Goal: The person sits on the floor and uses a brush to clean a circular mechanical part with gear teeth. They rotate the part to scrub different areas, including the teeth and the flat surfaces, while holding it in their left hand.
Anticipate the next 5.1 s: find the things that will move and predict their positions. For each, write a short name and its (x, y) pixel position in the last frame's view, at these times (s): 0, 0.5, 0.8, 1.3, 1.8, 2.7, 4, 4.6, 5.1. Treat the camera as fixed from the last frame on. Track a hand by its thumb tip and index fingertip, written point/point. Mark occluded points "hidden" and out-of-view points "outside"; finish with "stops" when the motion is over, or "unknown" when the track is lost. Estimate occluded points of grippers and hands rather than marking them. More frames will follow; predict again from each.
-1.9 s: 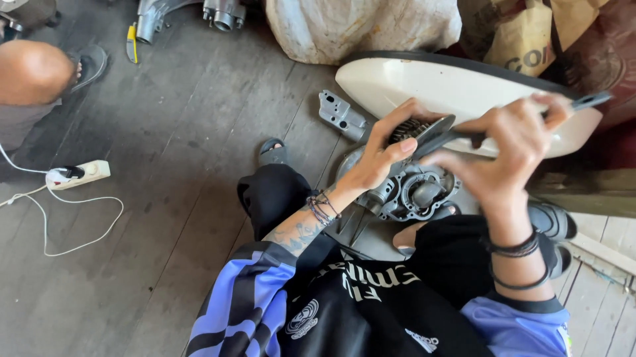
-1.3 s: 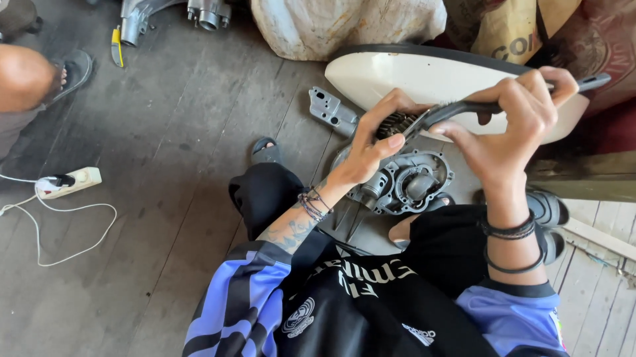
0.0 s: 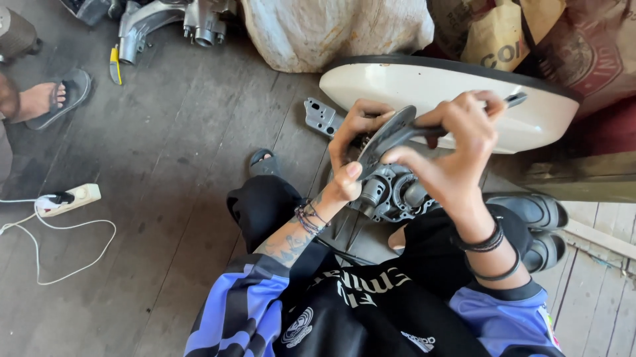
round metal disc with gear teeth: (384, 142) (379, 144) (385, 145) (386, 145) (384, 144) (395, 165) (388, 166) stops
dark long-handled brush: (447, 128) (456, 116) (456, 120) (469, 116) (473, 113) (482, 129) (452, 144) stops
left hand: (355, 162)/(390, 122) (360, 165)/(393, 124) (365, 166)/(399, 128) (363, 161)/(401, 126) (362, 155)/(400, 127) (405, 127)/(430, 145) (403, 127)/(383, 156) (403, 126)/(381, 159) (412, 137)/(380, 155)
right hand: (382, 160)/(418, 133) (400, 152)/(434, 115) (388, 170)/(428, 126) (400, 156)/(441, 118) (407, 144)/(449, 113) (398, 168)/(442, 131) (374, 190)/(407, 161) (379, 183)/(416, 156) (374, 195)/(406, 161)

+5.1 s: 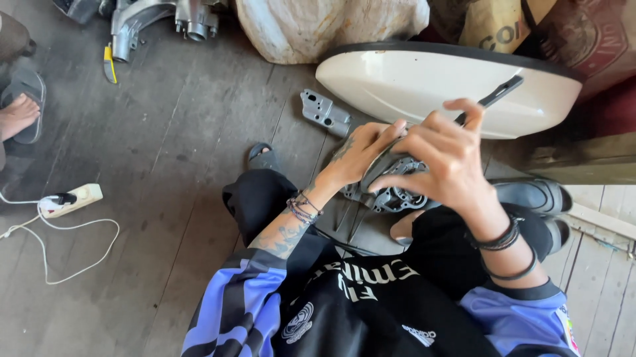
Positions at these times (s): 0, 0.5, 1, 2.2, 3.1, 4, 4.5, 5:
round metal disc with gear teeth: (383, 159) (389, 163) (390, 166) (361, 124) (355, 121) stops
dark long-handled brush: (444, 131) (451, 126) (456, 125) (478, 116) (429, 125) (410, 140) (419, 131) (417, 134)
left hand: (403, 125)/(372, 145) (408, 128)/(380, 155) (409, 130)/(385, 163) (363, 108)/(386, 96) (352, 97)/(352, 79) (342, 114)/(363, 101) (330, 110)/(349, 99) (328, 105)/(352, 101)
right hand: (366, 186)/(398, 151) (371, 182)/(407, 144) (375, 183)/(411, 146) (389, 152)/(436, 125) (370, 161)/(404, 136) (355, 177)/(388, 147) (362, 164)/(394, 137) (359, 170)/(392, 137)

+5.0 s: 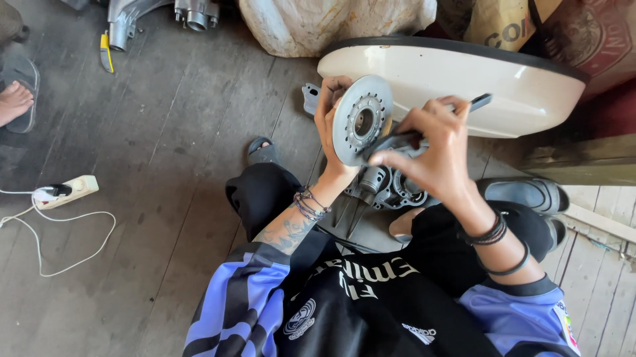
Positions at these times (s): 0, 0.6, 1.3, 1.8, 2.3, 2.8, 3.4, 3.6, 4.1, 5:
round metal disc with gear teeth: (363, 120) (365, 121) (378, 132) (370, 127) (355, 121) (354, 113) (366, 121) (366, 123) (366, 128) (362, 126)
dark long-handled brush: (425, 131) (455, 110) (455, 118) (461, 110) (401, 135) (396, 138) (410, 134) (413, 130) (422, 126) (409, 133)
left hand: (336, 99)/(360, 96) (361, 101)/(369, 108) (364, 101)/(380, 113) (353, 95)/(370, 105) (332, 100)/(350, 96) (331, 88)/(349, 89) (347, 94)/(364, 96) (350, 95)/(365, 97) (347, 96)/(366, 110) (344, 96)/(363, 109)
right hand: (365, 166)/(399, 133) (387, 149)/(423, 114) (381, 165)/(419, 134) (398, 142)/(429, 115) (393, 133)/(397, 115) (384, 136)/(388, 128) (398, 131)/(403, 120) (399, 124)/(404, 112) (411, 118)/(420, 114) (397, 129)/(408, 119)

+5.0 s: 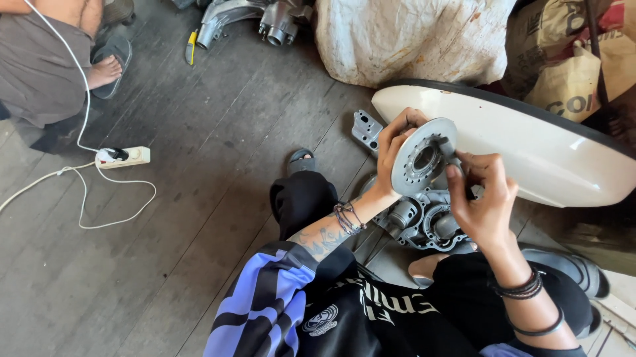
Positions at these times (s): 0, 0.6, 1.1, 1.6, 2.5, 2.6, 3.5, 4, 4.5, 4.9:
dark long-handled brush: (463, 174) (486, 164) (480, 170) (481, 172) (474, 173) (487, 167) (481, 168) (483, 168) stops
left hand: (413, 126)/(427, 142) (428, 138)/(430, 148) (441, 149)/(430, 146) (429, 138)/(438, 145) (434, 142)/(432, 147) (448, 161)/(435, 140) (448, 152)/(433, 146) (433, 136)/(427, 146) (417, 123)/(426, 142) (444, 139)/(436, 147)
right hand: (452, 168)/(465, 160) (478, 152)/(482, 150) (469, 157)/(473, 150) (469, 159)/(473, 156) (462, 164)/(468, 161) (476, 154)/(481, 152) (469, 156)/(474, 156) (469, 156)/(476, 158) (473, 156)/(477, 156) (477, 154)/(479, 150)

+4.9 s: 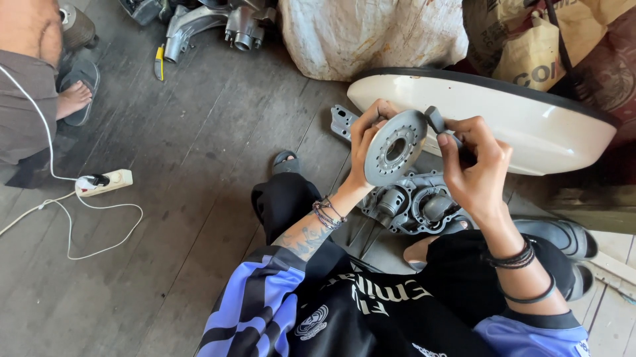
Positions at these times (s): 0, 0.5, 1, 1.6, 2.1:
round metal disc with gear teeth: (396, 148) (395, 147) (395, 145) (398, 144) (391, 133)
dark long-handled brush: (455, 145) (439, 153) (423, 158) (420, 160) (402, 173)
left hand: (408, 124)/(403, 133) (389, 112)/(401, 131) (407, 134)/(402, 134) (397, 113)/(405, 127) (382, 108)/(391, 117)
right hand: (445, 134)/(447, 130) (426, 144)/(426, 139) (405, 150)/(408, 143) (400, 151)/(401, 144) (387, 168)/(388, 161)

